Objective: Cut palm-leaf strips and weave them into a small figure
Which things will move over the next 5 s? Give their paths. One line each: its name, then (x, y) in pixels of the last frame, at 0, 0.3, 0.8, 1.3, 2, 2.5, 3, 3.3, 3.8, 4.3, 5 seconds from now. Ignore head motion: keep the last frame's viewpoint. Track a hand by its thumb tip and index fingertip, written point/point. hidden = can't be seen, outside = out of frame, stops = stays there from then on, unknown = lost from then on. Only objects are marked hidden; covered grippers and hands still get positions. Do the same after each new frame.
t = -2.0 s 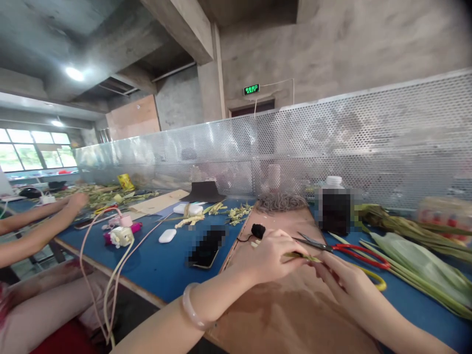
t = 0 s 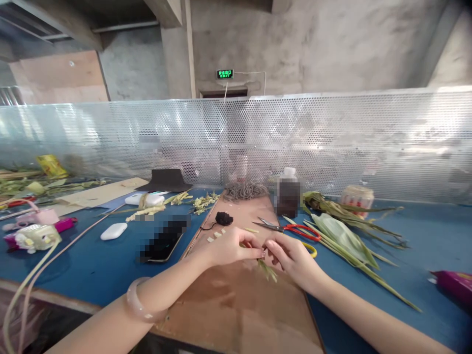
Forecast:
palm-leaf strip bundle with black string: (263, 263) (261, 261) (263, 263) (265, 271) (261, 270) (258, 267) (262, 272) stops
left hand: (265, 256)/(264, 258) (262, 254)/(264, 255) (264, 257)/(263, 256) (265, 267)/(261, 258) (267, 264)/(266, 266) (264, 262)/(264, 264) (261, 276)/(261, 266) (263, 278)/(261, 265) (265, 280)/(262, 267) (268, 266)/(269, 273) (270, 269)/(268, 269)
right hand: (266, 244)/(266, 254) (263, 256)/(255, 244) (267, 246)/(268, 255) (263, 248)/(270, 259) (262, 245)/(271, 262) (264, 257)/(259, 257) (263, 254)/(265, 261) (263, 251)/(267, 261) (263, 250)/(272, 264) (261, 251)/(278, 269) (259, 252)/(273, 271)

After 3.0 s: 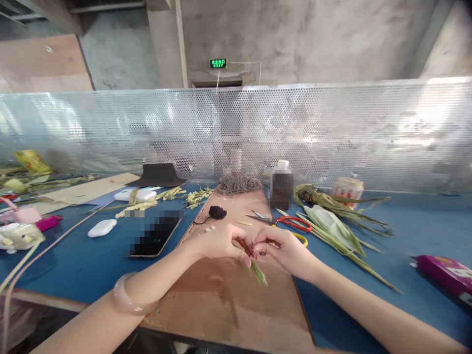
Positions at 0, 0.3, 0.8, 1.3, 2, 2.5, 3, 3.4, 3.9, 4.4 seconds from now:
palm-leaf strip bundle with black string: (253, 264) (253, 265) (256, 266) (255, 265) (254, 267) (248, 258) (246, 240) (241, 235) (237, 226) (243, 230)
scissors with red and yellow handles: (280, 222) (280, 222) (280, 222) (280, 222) (280, 222) (278, 226) (277, 226) (281, 225) (289, 230) (301, 236)
left hand: (252, 268)/(253, 258) (253, 270)/(252, 257) (255, 272)/(253, 259) (259, 258)/(260, 265) (261, 261)/(259, 260) (256, 251)/(253, 256) (253, 233)/(250, 238) (250, 226)/(245, 232) (242, 216)/(238, 222) (246, 221)/(241, 228)
right hand: (254, 247)/(257, 253) (254, 243)/(258, 253) (254, 242)/(263, 255) (252, 244)/(269, 260) (251, 244)/(264, 263) (279, 231)/(288, 227) (282, 229)/(290, 229) (296, 233)/(290, 229) unknown

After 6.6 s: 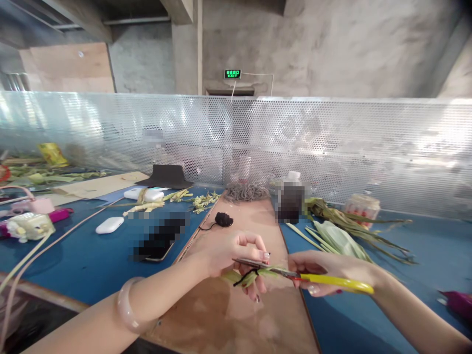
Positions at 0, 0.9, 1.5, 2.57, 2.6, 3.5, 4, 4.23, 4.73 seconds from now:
palm-leaf strip bundle with black string: (251, 275) (250, 276) (250, 275) (250, 273) (250, 273) (250, 273) (249, 267) (246, 263) (239, 253)
scissors with red and yellow handles: (301, 277) (300, 278) (299, 278) (298, 276) (298, 276) (298, 277) (294, 275) (290, 273) (283, 272)
left hand: (265, 259)/(262, 259) (268, 260)/(261, 261) (268, 259)/(261, 262) (267, 259)/(262, 262) (267, 259)/(262, 262) (267, 259)/(261, 261) (264, 249)/(260, 256) (261, 245)/(257, 249) (256, 239)/(253, 245)
right hand: (306, 296)/(300, 287) (305, 293)/(302, 287) (303, 294)/(299, 289) (301, 291)/(302, 288) (301, 292)/(302, 289) (298, 292)/(301, 289) (297, 287)/(293, 288) (290, 287)/(289, 288) (280, 278)/(281, 287)

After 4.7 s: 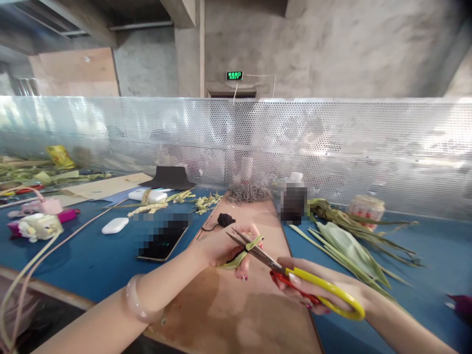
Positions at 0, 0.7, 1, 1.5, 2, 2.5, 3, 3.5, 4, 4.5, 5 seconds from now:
scissors with red and yellow handles: (285, 272) (277, 273) stops
left hand: (259, 240)/(256, 246) (254, 233)/(251, 242) (252, 232)/(251, 240) (253, 232)/(250, 241) (254, 233)/(251, 241) (255, 235)/(251, 242) stops
right hand: (283, 278)/(284, 288) (273, 278)/(275, 289) (277, 280)/(271, 285) (273, 279)/(272, 286) (272, 278)/(276, 289) (273, 279)/(271, 286) (271, 278)/(275, 289) (271, 279)/(276, 289) (275, 280)/(268, 286) (271, 284)/(266, 284) (272, 280)/(270, 288)

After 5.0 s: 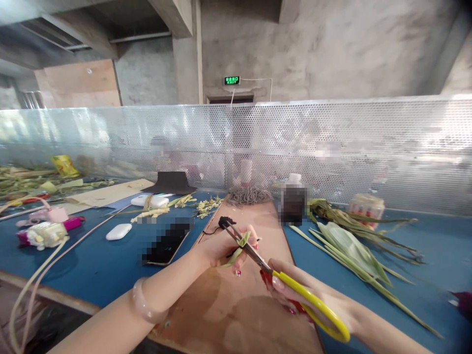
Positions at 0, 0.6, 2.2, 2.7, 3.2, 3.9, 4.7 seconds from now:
palm-leaf strip bundle with black string: (239, 250) (239, 249) (231, 238) (245, 253) (240, 257) (253, 267) (251, 269)
scissors with red and yellow handles: (274, 273) (273, 273) hidden (304, 230) (296, 241) (290, 244) (293, 244)
left hand: (254, 239)/(252, 248) (254, 241)/(251, 247) (252, 220)/(251, 229) (260, 242)/(259, 244) (255, 237)/(257, 242) (254, 260)/(257, 264) (248, 255)/(249, 263)

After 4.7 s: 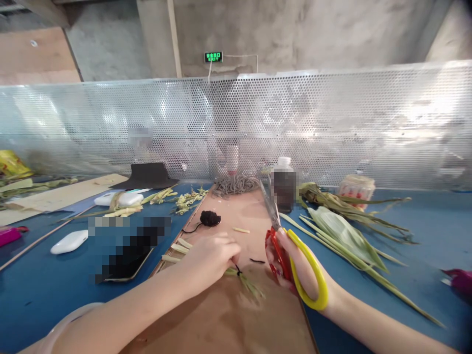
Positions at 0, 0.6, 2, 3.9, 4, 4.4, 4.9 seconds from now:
palm-leaf strip bundle with black string: (236, 272) (234, 277) (234, 270) (208, 250) (207, 251) (213, 254) (214, 261)
scissors with red and yellow handles: (282, 241) (282, 240) (307, 257) (287, 277) (283, 277) (275, 279) (272, 285)
left hand: (232, 256)/(234, 265) (226, 260)/(244, 272) (220, 259)/(236, 269) (215, 240)/(218, 243) (215, 241)/(219, 244) (219, 246)/(221, 247) (222, 252)/(220, 249)
right hand: (274, 232)/(269, 249) (274, 231)/(275, 256) (314, 262)/(310, 276) (292, 294)/(288, 290) (292, 295)/(286, 292) (276, 294)/(271, 295) (273, 301)/(264, 299)

